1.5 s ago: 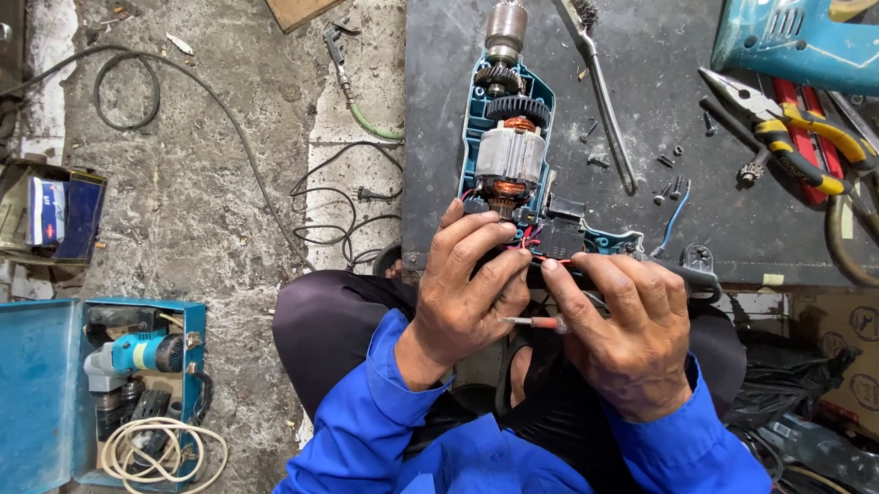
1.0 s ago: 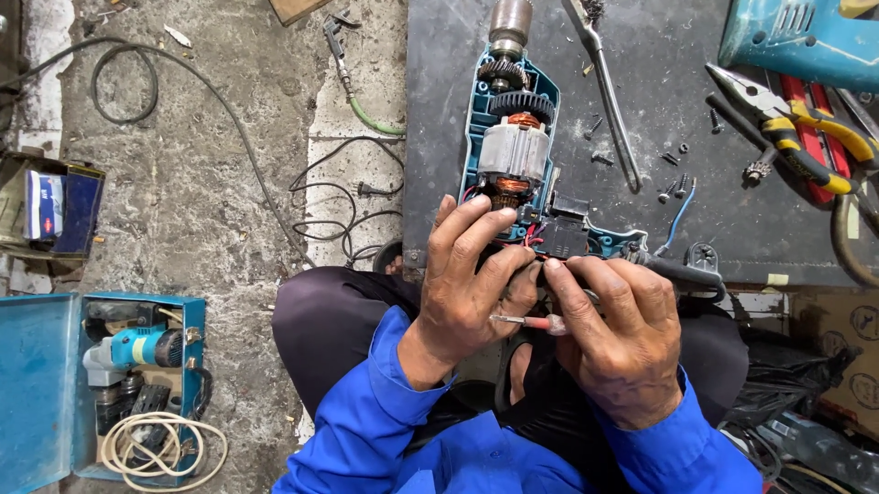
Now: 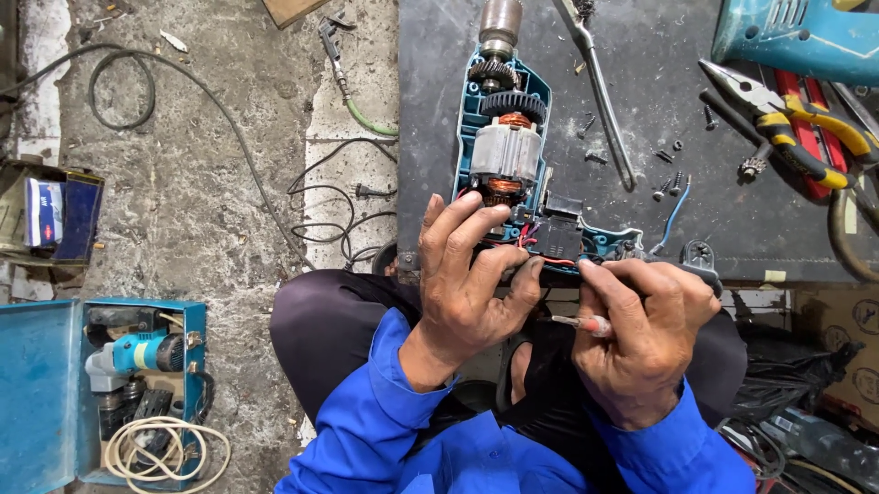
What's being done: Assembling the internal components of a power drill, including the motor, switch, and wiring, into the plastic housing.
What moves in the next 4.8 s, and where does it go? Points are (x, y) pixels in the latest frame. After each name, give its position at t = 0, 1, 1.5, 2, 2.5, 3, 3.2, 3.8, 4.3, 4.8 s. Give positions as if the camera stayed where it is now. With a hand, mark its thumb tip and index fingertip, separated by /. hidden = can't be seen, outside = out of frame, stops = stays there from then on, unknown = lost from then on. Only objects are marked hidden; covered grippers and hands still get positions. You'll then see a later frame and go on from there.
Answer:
open drill housing with motor and wiring: (507, 170) (510, 172) (508, 173) (510, 168) (507, 165) (504, 173) (503, 177) (502, 179) (514, 161) (545, 160)
red and amber tester screwdriver: (591, 325) (581, 321) (576, 314) (579, 320) (570, 312) (702, 322) (755, 222) (785, 164) (693, 192) (709, 171)
left hand: (537, 260)/(520, 260) (540, 257)/(519, 262) (550, 275)/(538, 266) (554, 278)/(549, 266) (565, 285)/(551, 262) (544, 252)/(548, 268) (536, 255)/(549, 265) (532, 258)/(523, 267) (534, 256)/(521, 254) (618, 321)/(598, 305)
right hand: (597, 278)/(584, 263) (572, 276)/(570, 265) (563, 280)/(569, 262) (568, 276)/(571, 264) (566, 274)/(571, 270) (676, 261)/(674, 251) (718, 213)/(746, 204) (760, 175)/(745, 160) (711, 210)/(700, 184) (702, 188)/(741, 154)

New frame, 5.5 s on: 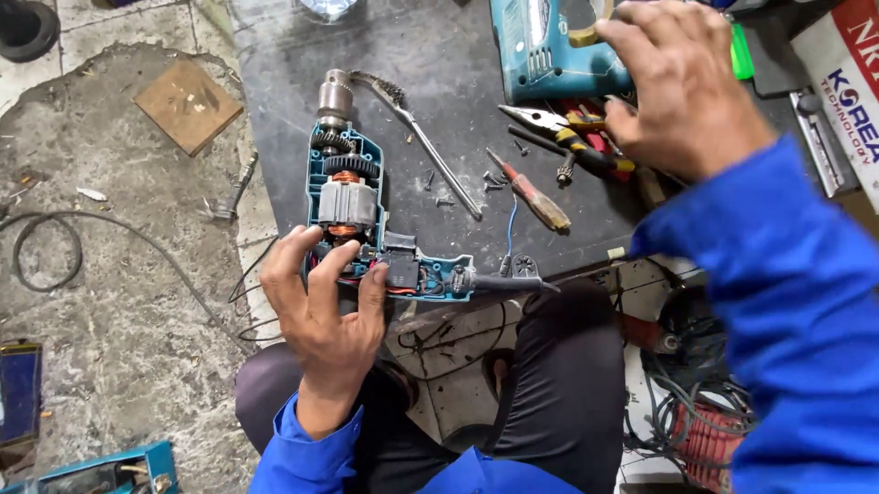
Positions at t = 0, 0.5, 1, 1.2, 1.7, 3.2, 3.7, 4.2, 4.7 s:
open drill housing with motor and wiring: (349, 217) (342, 213) (347, 214) (347, 215) (345, 215) (342, 211) (327, 212) stops
teal drill housing cover: (552, 52) (649, 35) (694, 117) (691, 109) (644, 133) stops
yellow and black needle-nose pliers: (566, 129) (566, 129) (566, 129) (566, 129) (551, 105) (546, 98) stops
left hand: (380, 265)/(351, 246) (378, 260)/(353, 244) (384, 257)/(361, 243) (382, 257)/(363, 245) (381, 257)/(361, 247) (377, 258)/(363, 246) (298, 259)/(305, 235) (291, 263)/(300, 239) (321, 254)/(299, 222)
right hand: (611, 102)/(601, 27) (684, 87)/outside (740, 184)/(754, 121) (732, 166)/(740, 114) (599, 138)/(626, 123) (624, 195)/(618, 174) (623, 230)/(614, 207) (617, 232)/(612, 207) (615, 231)/(608, 208)

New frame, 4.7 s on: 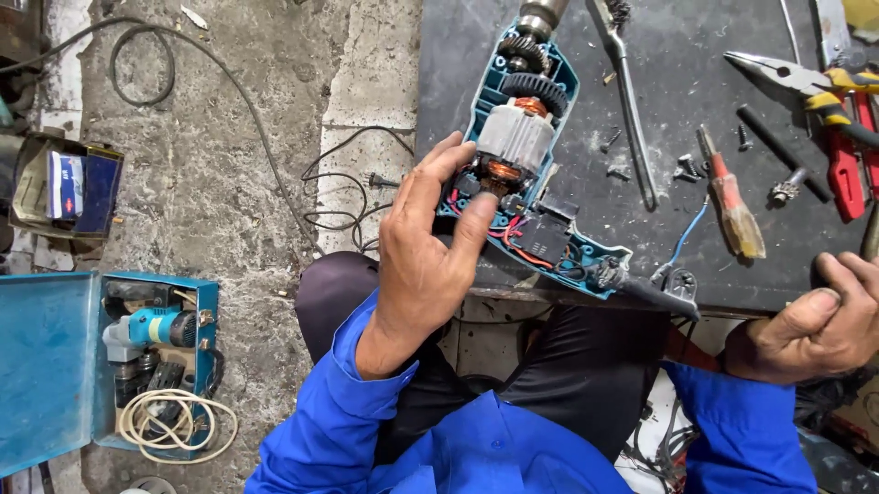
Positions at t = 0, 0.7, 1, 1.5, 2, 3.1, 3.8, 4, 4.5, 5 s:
open drill housing with motor and wiring: (514, 155) (518, 158) (521, 162) (521, 163) (518, 162) (538, 210) (538, 207) stops
left hand: (487, 198)/(470, 148) (510, 208)/(481, 142) (513, 209)/(484, 145) (515, 211)/(483, 147) (513, 211)/(480, 148) (496, 250)/(500, 209) (503, 255)/(497, 215) (505, 257)/(496, 216) (504, 256)/(495, 216) (537, 300)/(512, 268)
right hand: (832, 293)/(825, 257) (834, 301)/(824, 260) (838, 302)/(827, 264) (841, 306)/(825, 262) (841, 298)/(825, 261) (619, 324)/(654, 258) (672, 314)/(687, 251) (664, 322)/(681, 252) (671, 324)/(678, 252) (670, 331)/(692, 257)

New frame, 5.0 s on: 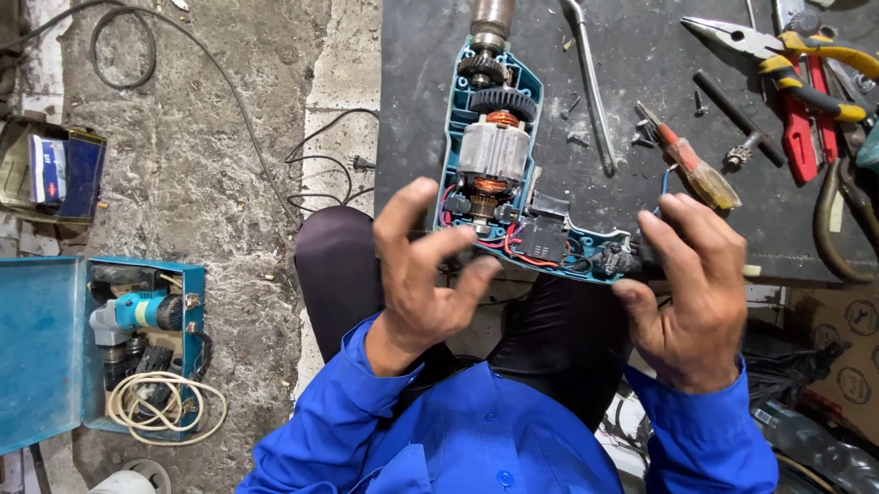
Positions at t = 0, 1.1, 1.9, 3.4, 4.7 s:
left hand: (490, 260)/(467, 230) (506, 252)/(500, 251) (498, 256)/(479, 241) (525, 268)/(528, 219) (519, 266)/(517, 222)
right hand: (618, 289)/(642, 220) (530, 267)/(533, 265) (537, 269)/(537, 268) (766, 230)/(788, 223) (770, 114)/(838, 28)

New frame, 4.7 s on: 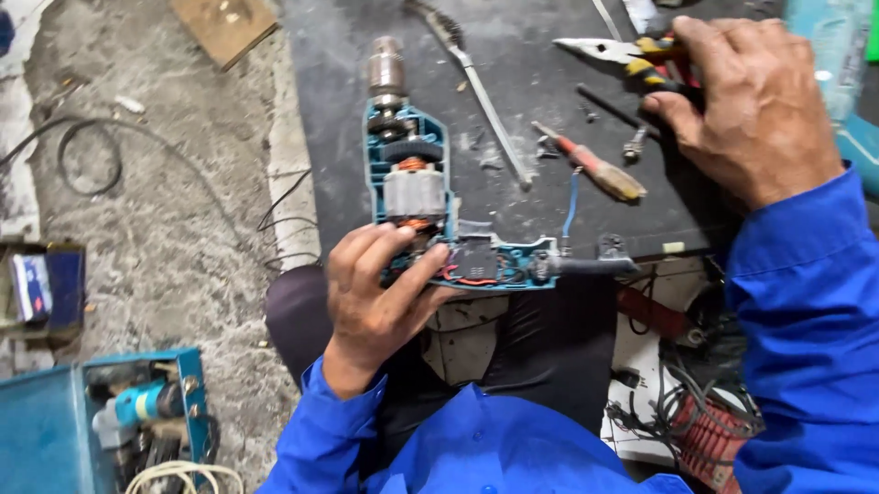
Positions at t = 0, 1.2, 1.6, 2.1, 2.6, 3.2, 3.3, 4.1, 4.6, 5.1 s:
yellow and black needle-nose pliers: (632, 55) (736, 257) (659, 267) (655, 260) (592, 293) (483, 339) (484, 338) (487, 323) (571, 266) (550, 260)
left hand: (455, 290)/(443, 250) (443, 288)/(406, 244) (438, 285)/(396, 239) (437, 289)/(394, 240) (412, 291)/(374, 245) (411, 289)/(377, 245) (405, 286)/(377, 244) (404, 282)/(377, 242) (348, 227)/(341, 184) (384, 171)/(354, 108)
right hand: (653, 106)/(682, 26) (671, 306)/(688, 265) (631, 295)/(616, 273) (629, 287)/(618, 262) (582, 340)/(556, 305) (489, 391)/(463, 347) (490, 390)/(464, 346) (495, 372)/(471, 335) (555, 272)/(570, 253) (546, 267)/(558, 251)

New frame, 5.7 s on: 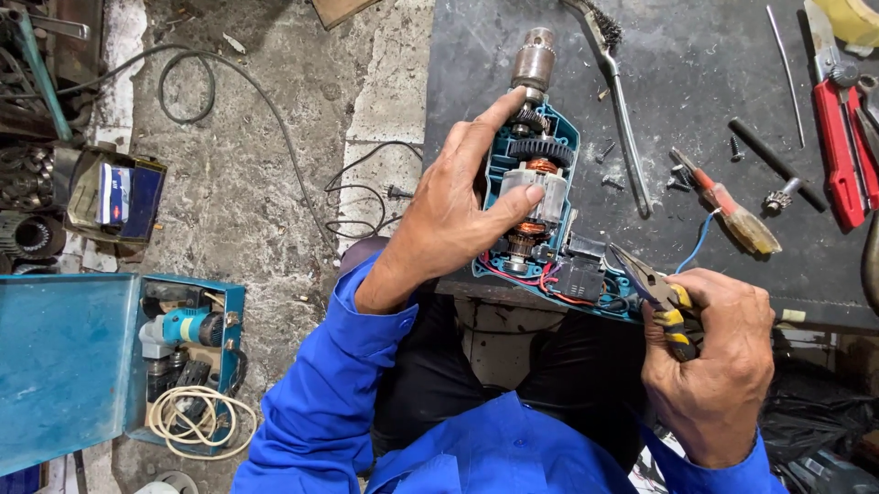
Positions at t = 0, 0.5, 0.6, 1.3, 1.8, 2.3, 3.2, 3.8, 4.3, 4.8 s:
left hand: (539, 190)/(516, 92) (533, 184)/(505, 87) (530, 172)/(497, 81) (531, 126)/(513, 74) (532, 131)/(506, 71) (520, 125)/(508, 70) (529, 131)/(507, 72) (529, 132)/(507, 70) (532, 132)/(505, 70) (524, 129)/(504, 70)

